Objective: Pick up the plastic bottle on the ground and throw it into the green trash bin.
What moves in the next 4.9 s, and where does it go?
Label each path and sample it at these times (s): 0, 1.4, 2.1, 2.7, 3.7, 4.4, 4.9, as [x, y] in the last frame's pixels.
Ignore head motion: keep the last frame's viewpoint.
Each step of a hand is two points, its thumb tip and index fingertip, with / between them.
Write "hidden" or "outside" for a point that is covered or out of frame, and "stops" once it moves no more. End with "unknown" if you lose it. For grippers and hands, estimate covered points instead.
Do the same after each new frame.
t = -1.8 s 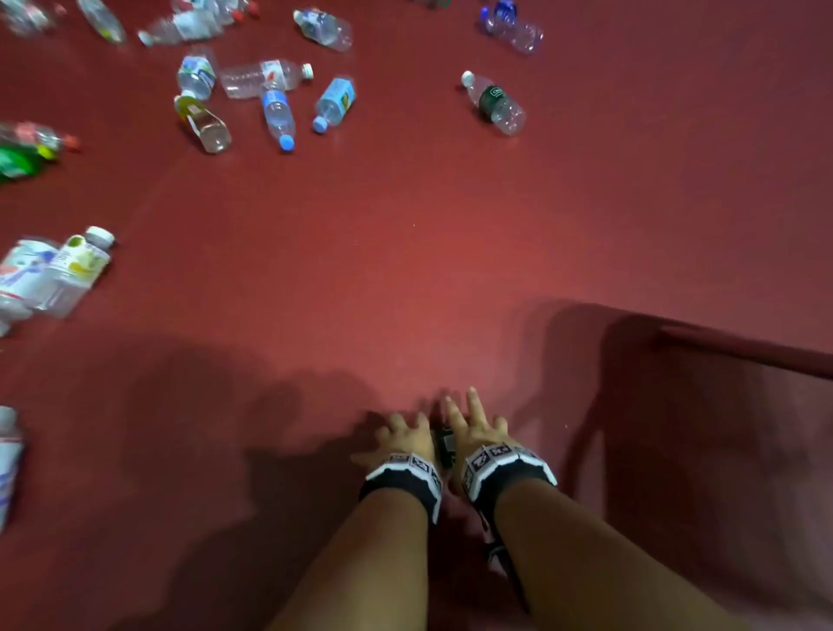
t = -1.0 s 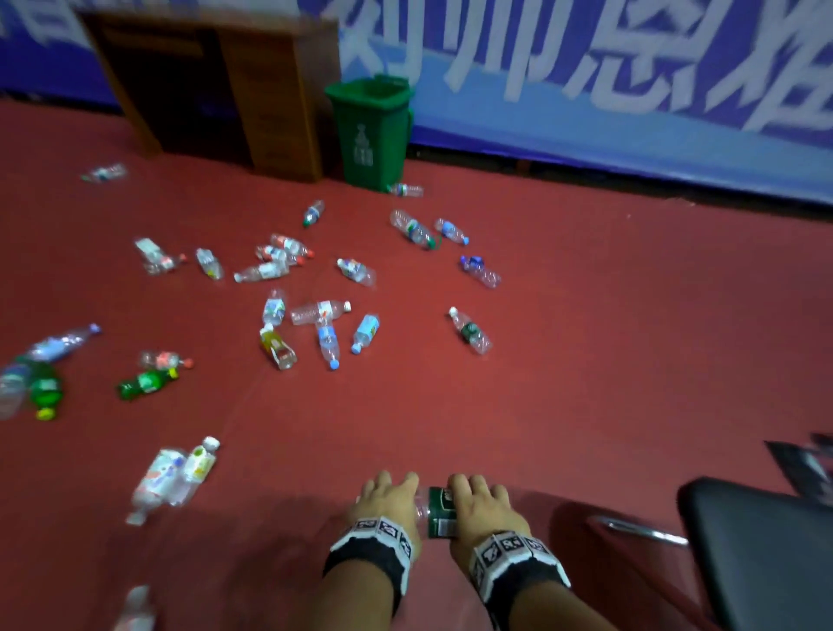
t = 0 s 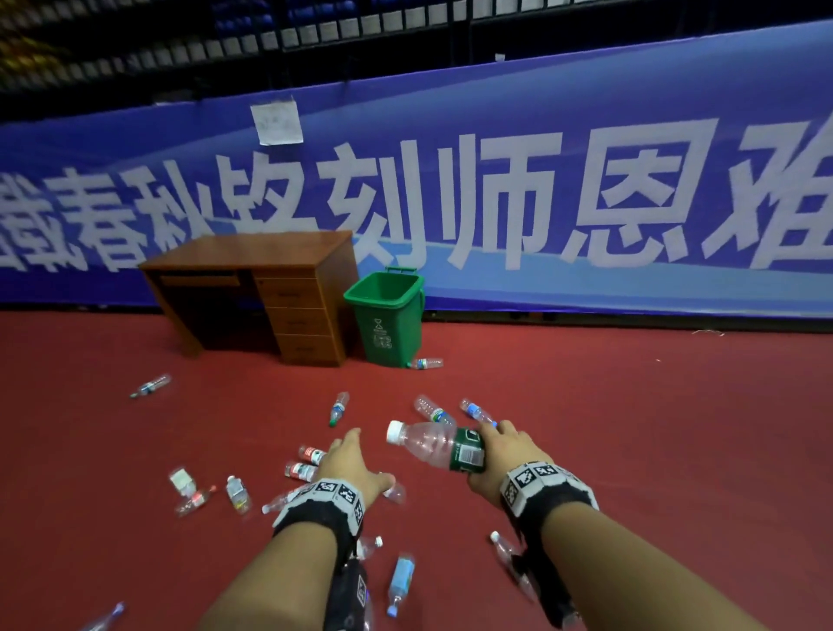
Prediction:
clear bottle with dark green label and white cap: [442, 445] [402, 251] [385, 252] [390, 265] [390, 265] [390, 265] hidden
small green-capped bottle with blue-green label: [426, 363] hidden hidden hidden [424, 363] [418, 309] [397, 258]
left hand: [395, 475]/[356, 425] [409, 249]/[401, 249] [388, 248]/[380, 247] [413, 273]/[407, 268] [413, 369]/[416, 360] [408, 313]/[412, 307] [390, 265]/[390, 257]
right hand: [470, 473]/[470, 431] [402, 253]/[411, 255] [385, 254]/[394, 248] [414, 275]/[416, 266] [436, 363]/[433, 360] [433, 309]/[425, 301] [412, 260]/[405, 252]

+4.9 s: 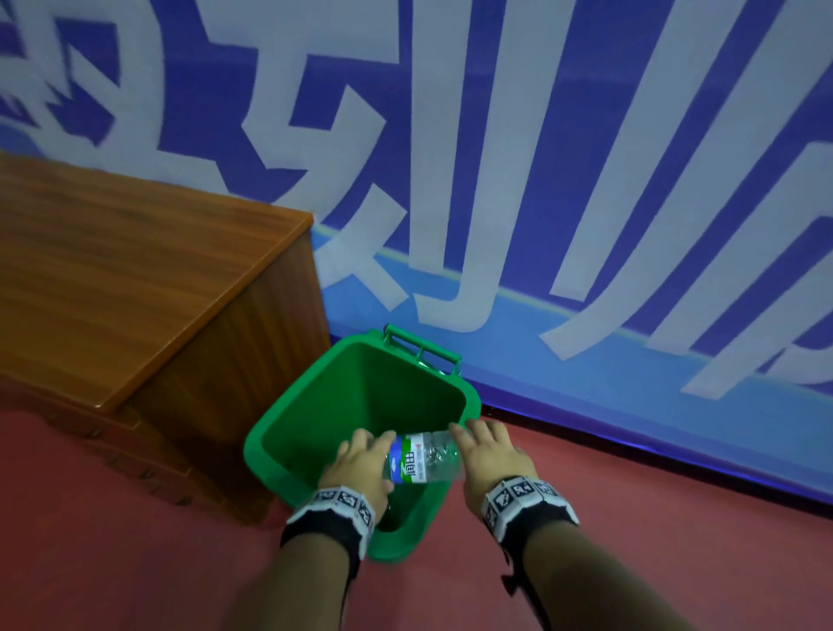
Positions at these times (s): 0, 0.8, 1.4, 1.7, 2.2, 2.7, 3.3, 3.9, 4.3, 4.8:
small green-capped bottle with blue-green label: [420, 458] [383, 505] hidden hidden hidden hidden hidden hidden hidden hidden
large green-capped clear bottle: hidden outside outside outside outside [347, 500] [358, 437] [361, 467] stops
left hand: [389, 481]/[393, 425] outside/[390, 609] outside outside outside [279, 494]/[237, 483] [311, 389]/[261, 389] outside outside outside
right hand: [477, 477]/[452, 416] outside/[482, 599] outside outside outside [354, 583]/[387, 480] [367, 436]/[380, 366] outside/[202, 548] outside outside

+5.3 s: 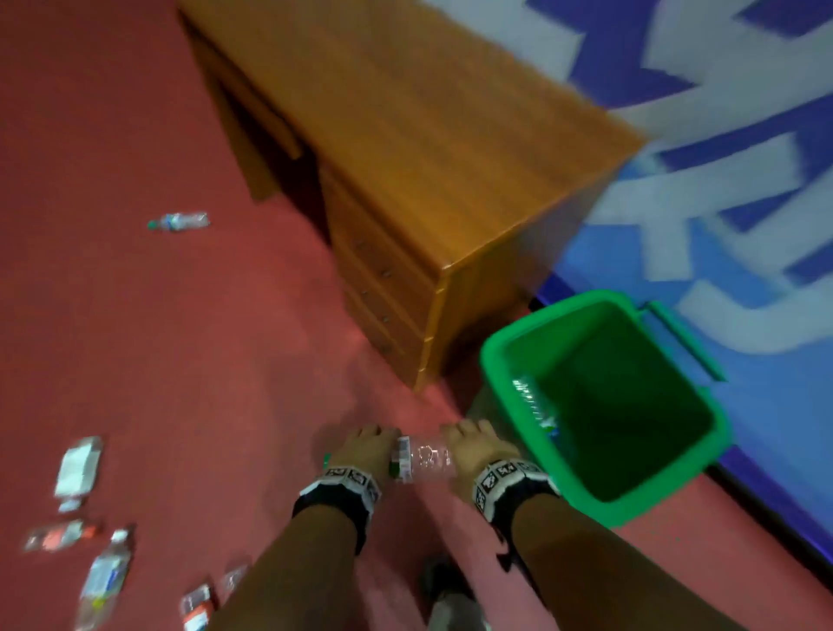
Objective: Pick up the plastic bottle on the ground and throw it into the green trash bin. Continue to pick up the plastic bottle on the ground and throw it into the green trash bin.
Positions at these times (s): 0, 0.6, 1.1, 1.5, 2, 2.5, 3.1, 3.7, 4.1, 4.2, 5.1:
small green-capped bottle with blue-green label: [415, 459] [648, 397] hidden hidden hidden hidden hidden hidden hidden hidden hidden
red-capped bottle with red and white label: [198, 609] [198, 609] [198, 609] [198, 609] [198, 609] [201, 609] [108, 614] [248, 396] [579, 336] [612, 331] hidden
red-capped bottle with red and white label: [236, 580] [236, 580] [236, 580] [236, 580] [236, 580] [251, 622] [196, 615] [364, 451] [606, 373] [639, 371] hidden
left hand: [390, 470]/[398, 432] [617, 405]/[632, 353] [595, 412]/[569, 351] outside/[323, 609] outside [217, 623]/[185, 628] outside [257, 467]/[211, 399] [578, 379]/[565, 325] [616, 366]/[602, 321] outside
right hand: [451, 464]/[443, 420] [682, 428]/[686, 371] [649, 438]/[644, 375] [427, 586]/[418, 558] outside [243, 598]/[219, 603] [191, 595]/[172, 583] [398, 488]/[411, 435] [655, 399]/[669, 380] [689, 390]/[702, 378] outside

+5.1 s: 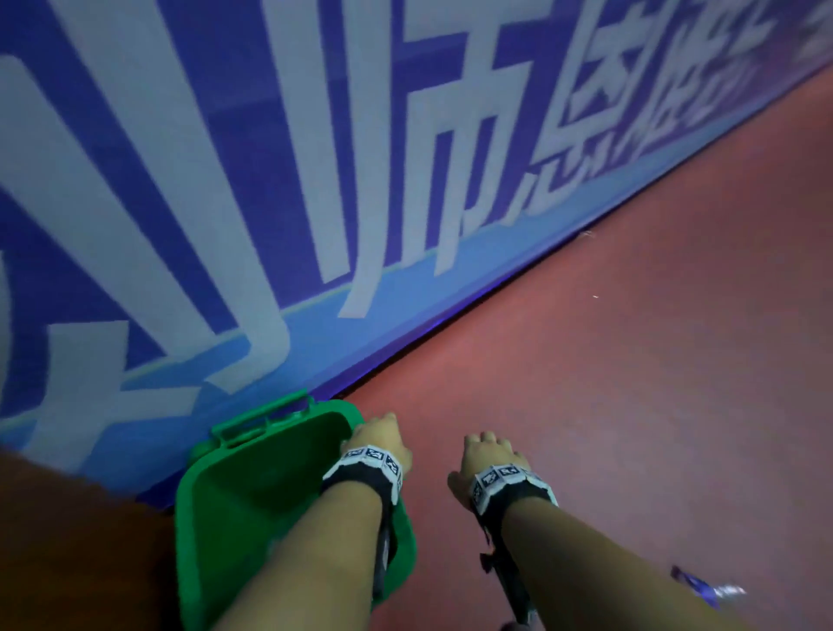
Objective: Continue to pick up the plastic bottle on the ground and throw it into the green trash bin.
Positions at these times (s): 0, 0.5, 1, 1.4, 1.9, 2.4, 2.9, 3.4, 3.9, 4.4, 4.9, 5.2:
slim bottle with blue cap and blue label: hidden [563, 555] [563, 555] [579, 559] [589, 546] [564, 480] [317, 489] hidden hidden hidden hidden hidden
purplish bottle with loose dark blue label: [709, 589] [709, 589] [709, 589] [708, 599] [689, 577] [657, 477] [382, 455] [335, 517] stops
left hand: [403, 450]/[390, 430] [656, 537]/[626, 493] [699, 540]/[662, 492] [627, 560]/[613, 539] [629, 541]/[625, 524] [646, 489]/[613, 482] [344, 509]/[313, 501] [266, 495]/[214, 463] [551, 464]/[525, 423] outside outside outside
right hand: [453, 470]/[469, 444] [722, 582]/[732, 558] [767, 585]/[780, 574] [681, 580]/[695, 564] [672, 580]/[678, 561] [705, 540]/[686, 496] [398, 549]/[370, 496] [313, 528]/[294, 463] [587, 505]/[597, 450] outside outside outside

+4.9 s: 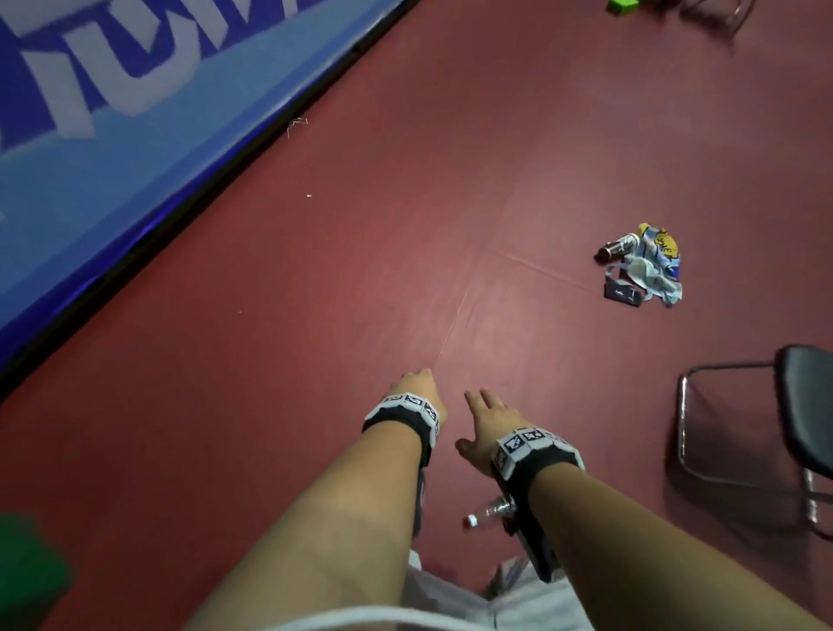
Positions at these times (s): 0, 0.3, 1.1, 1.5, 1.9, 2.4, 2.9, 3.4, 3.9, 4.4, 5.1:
clear bottle with dark green label and white cap: [495, 513] [495, 513] [495, 513] [487, 516] [488, 526] outside [52, 579] outside outside outside hidden
left hand: [434, 403]/[423, 382] [458, 412]/[439, 398] outside outside outside outside outside outside outside outside outside
right hand: [458, 439]/[468, 386] [505, 440]/[492, 392] [532, 530]/[506, 504] [486, 532]/[467, 527] [513, 544]/[473, 514] outside/[392, 599] [98, 600]/[41, 533] outside outside outside outside

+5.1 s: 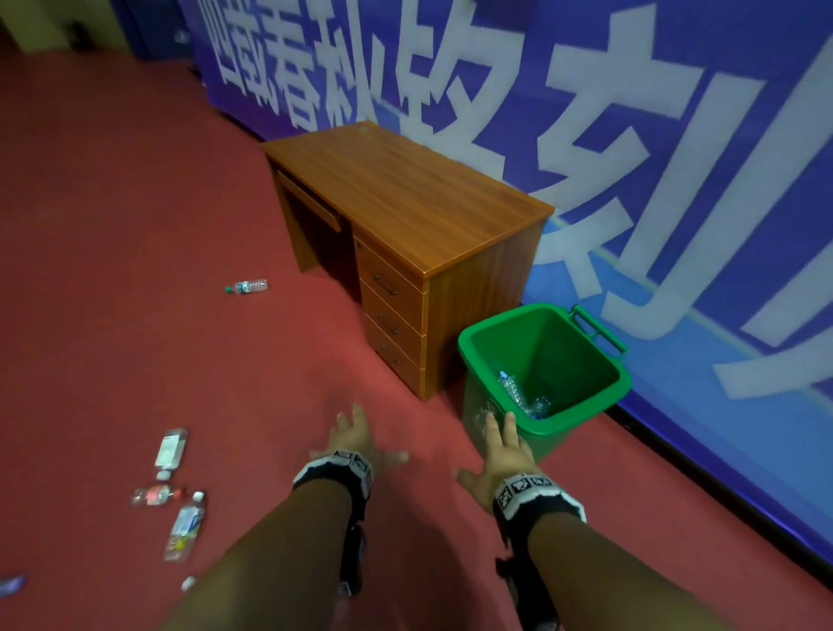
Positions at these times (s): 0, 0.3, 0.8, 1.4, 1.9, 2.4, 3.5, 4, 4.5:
tall clear white-capped bottle with red-white label: outside outside outside outside outside outside [508, 398] [571, 289] [577, 312]
white-capped bottle with colorful label: outside outside outside outside outside outside [587, 396] [613, 290] [608, 318]
left hand: [407, 454]/[350, 403] [398, 533]/[339, 451] outside outside outside outside [534, 352]/[506, 346] [592, 258]/[568, 264] [579, 243]/[540, 229]
right hand: [453, 469]/[492, 411] [435, 562]/[472, 473] outside outside outside outside [567, 427]/[668, 366] [606, 289]/[668, 251] [603, 272]/[644, 233]

